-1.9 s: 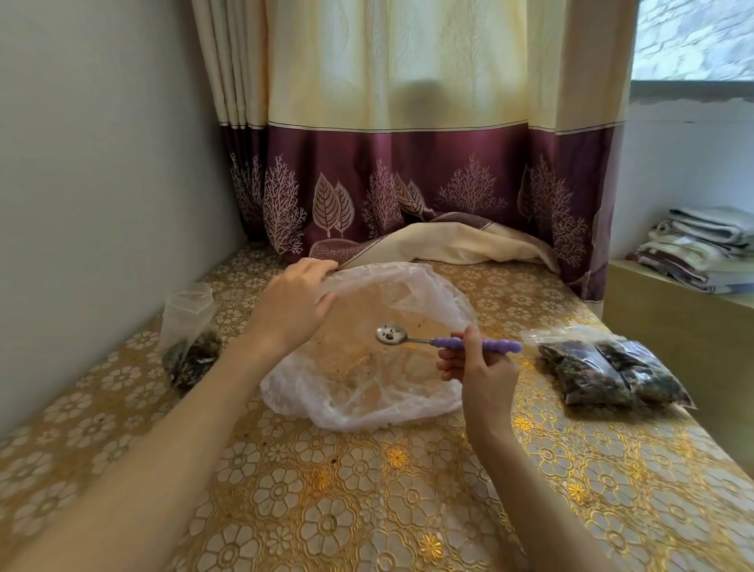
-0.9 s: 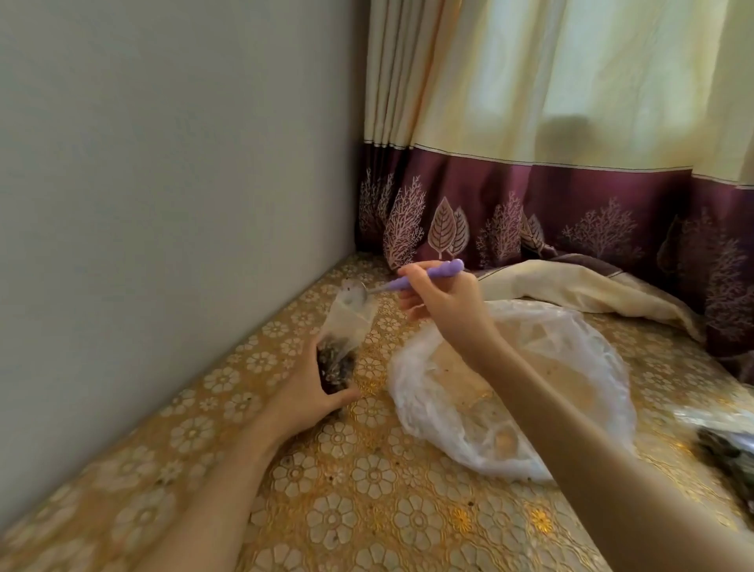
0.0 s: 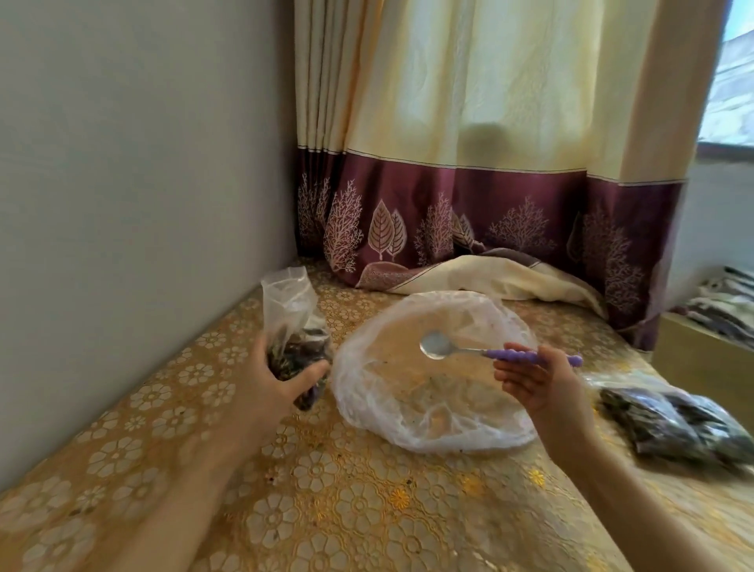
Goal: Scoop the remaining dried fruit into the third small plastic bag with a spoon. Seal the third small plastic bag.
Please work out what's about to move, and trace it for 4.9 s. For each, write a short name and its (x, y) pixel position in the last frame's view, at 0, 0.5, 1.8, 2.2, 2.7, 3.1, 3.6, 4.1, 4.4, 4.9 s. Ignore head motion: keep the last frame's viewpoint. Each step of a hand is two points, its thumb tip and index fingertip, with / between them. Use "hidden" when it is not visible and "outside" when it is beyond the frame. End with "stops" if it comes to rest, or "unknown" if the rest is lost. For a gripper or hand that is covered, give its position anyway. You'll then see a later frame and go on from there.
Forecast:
metal spoon with purple handle: (497, 354) (488, 388) (462, 373) stops
small zip bag of dried fruit: (297, 342) (380, 363) (475, 382) (474, 429) (485, 450) (495, 434) (493, 438) stops
left hand: (328, 366)/(293, 318) (401, 384)/(384, 337) (439, 351)/(450, 345) (461, 408)/(456, 407) (490, 421)/(486, 409) (470, 372)/(475, 383) (455, 377)/(453, 374) (460, 373)/(461, 373) (469, 379)/(469, 379) (479, 387)/(481, 388)
right hand: (535, 344)/(501, 349) (512, 386)/(510, 400) (514, 327)/(511, 336) (485, 420)/(462, 409) (495, 428)/(473, 428) (532, 386)/(508, 388) (552, 388)/(533, 386) (538, 383)/(530, 387) (530, 385)/(528, 390) (521, 391)/(524, 400)

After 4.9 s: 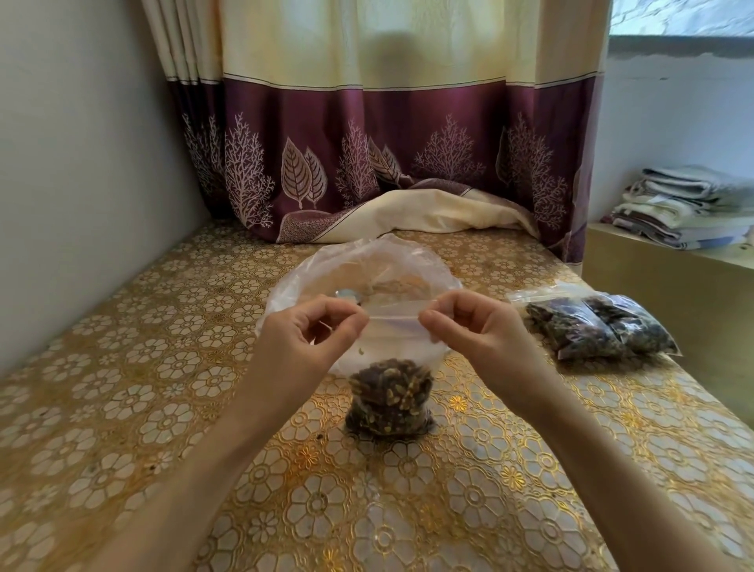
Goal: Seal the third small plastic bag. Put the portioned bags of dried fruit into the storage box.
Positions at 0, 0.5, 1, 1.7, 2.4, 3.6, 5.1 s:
small zip bag of dried fruit: (390, 377) (390, 380) (390, 384) (389, 387) (392, 379) (395, 357) hidden
small zip bag of dried fruit: (570, 327) (570, 327) (570, 327) (570, 327) (570, 327) (550, 321) hidden
left hand: (366, 322)/(372, 323) (379, 327)/(380, 331) (391, 328)/(393, 331) (402, 340)/(402, 334) (353, 323)/(331, 332) (420, 368)/(382, 323) unknown
right hand: (419, 318)/(421, 327) (409, 323)/(408, 324) (400, 332)/(398, 335) (390, 329)/(388, 334) (416, 318)/(421, 326) (538, 338)/(552, 310) unknown

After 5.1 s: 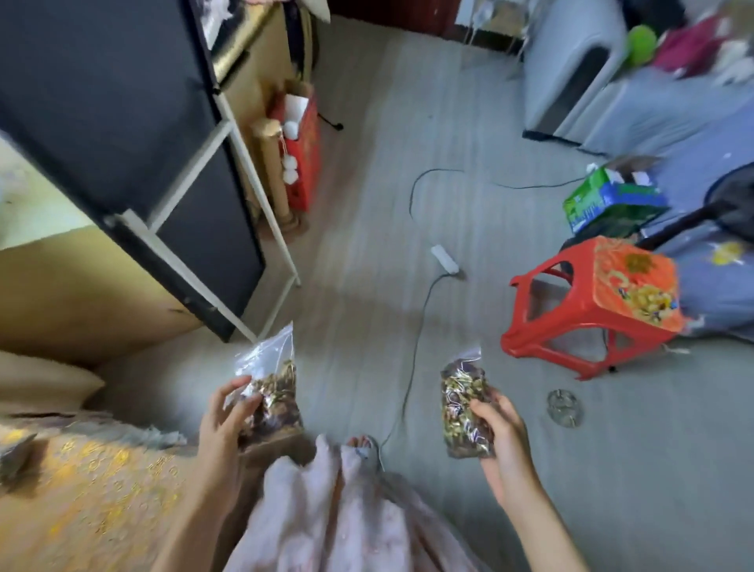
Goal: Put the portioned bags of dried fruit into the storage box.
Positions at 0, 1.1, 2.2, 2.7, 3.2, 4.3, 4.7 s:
small zip bag of dried fruit: (269, 389) (406, 82) outside outside outside outside outside
small zip bag of dried fruit: (467, 406) (519, 148) (528, 13) outside outside outside outside
left hand: (257, 399)/(256, 384) (402, 78)/(402, 73) outside outside outside outside outside
right hand: (468, 405)/(466, 388) (523, 138)/(526, 128) (532, 4)/(532, 2) outside outside outside outside

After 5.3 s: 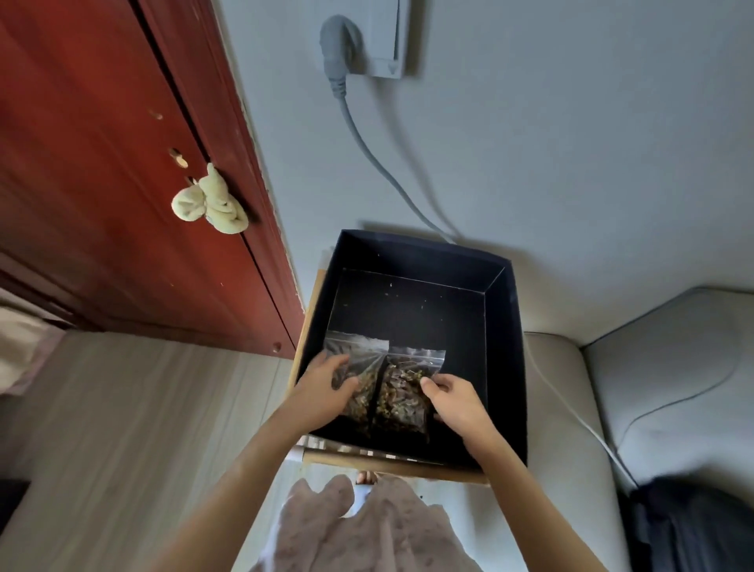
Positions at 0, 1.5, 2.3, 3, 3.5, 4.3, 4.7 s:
left hand: (357, 372)/(352, 349) outside unknown
right hand: (421, 377)/(426, 378) outside outside unknown

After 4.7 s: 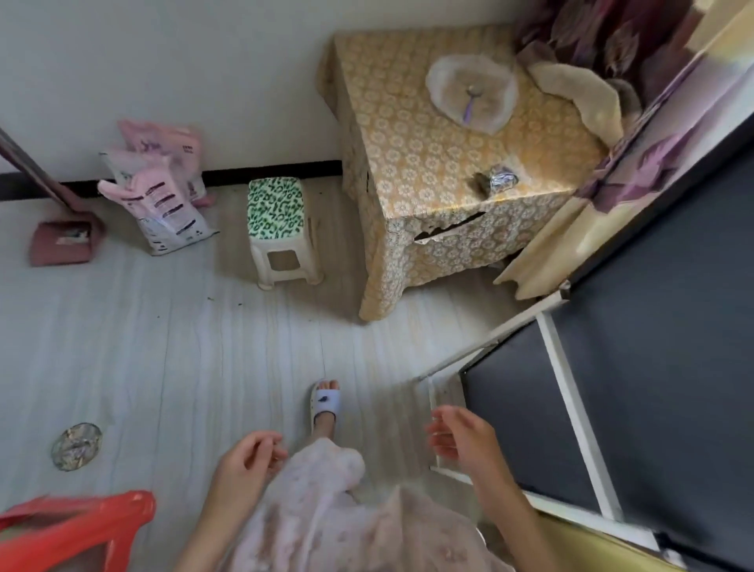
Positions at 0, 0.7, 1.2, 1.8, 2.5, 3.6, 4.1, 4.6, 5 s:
small zip bag of dried fruit: (498, 179) (498, 179) (501, 178) (501, 189) (457, 251) outside outside outside hidden
left hand: (267, 442)/(281, 443) (309, 196)/(320, 196) (380, 138)/(392, 137) (391, 126)/(401, 126) (388, 153)/(393, 156) (400, 494)/(387, 509) outside outside unknown
right hand: (441, 414)/(429, 419) (448, 227)/(435, 226) (499, 163)/(504, 184) (492, 176)/(510, 192) (454, 228)/(468, 242) outside outside outside unknown

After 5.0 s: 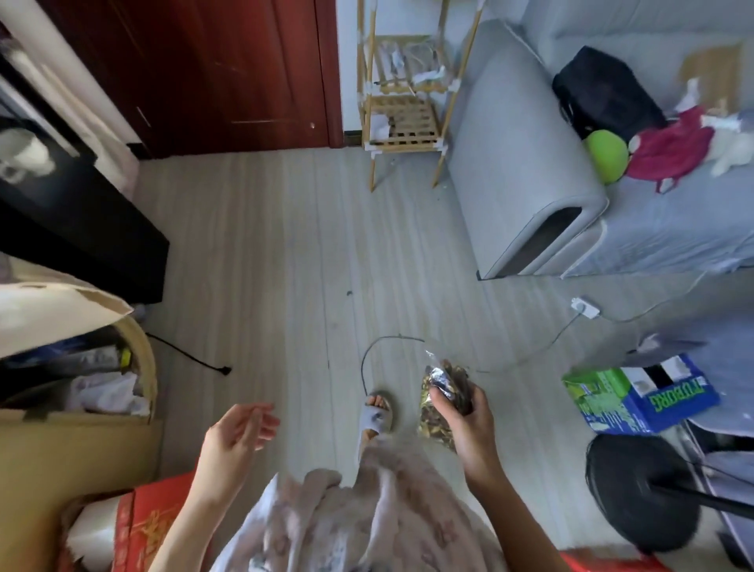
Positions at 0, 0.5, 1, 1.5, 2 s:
small zip bag of dried fruit: (447, 400) (464, 238) (462, 97) (465, 22) outside
left hand: (257, 412)/(274, 413) (303, 258)/(318, 258) (340, 84)/(350, 85) (361, 52)/(372, 48) outside
right hand: (429, 391)/(446, 377) (452, 229)/(468, 225) (451, 93)/(463, 92) (455, 18)/(465, 19) outside

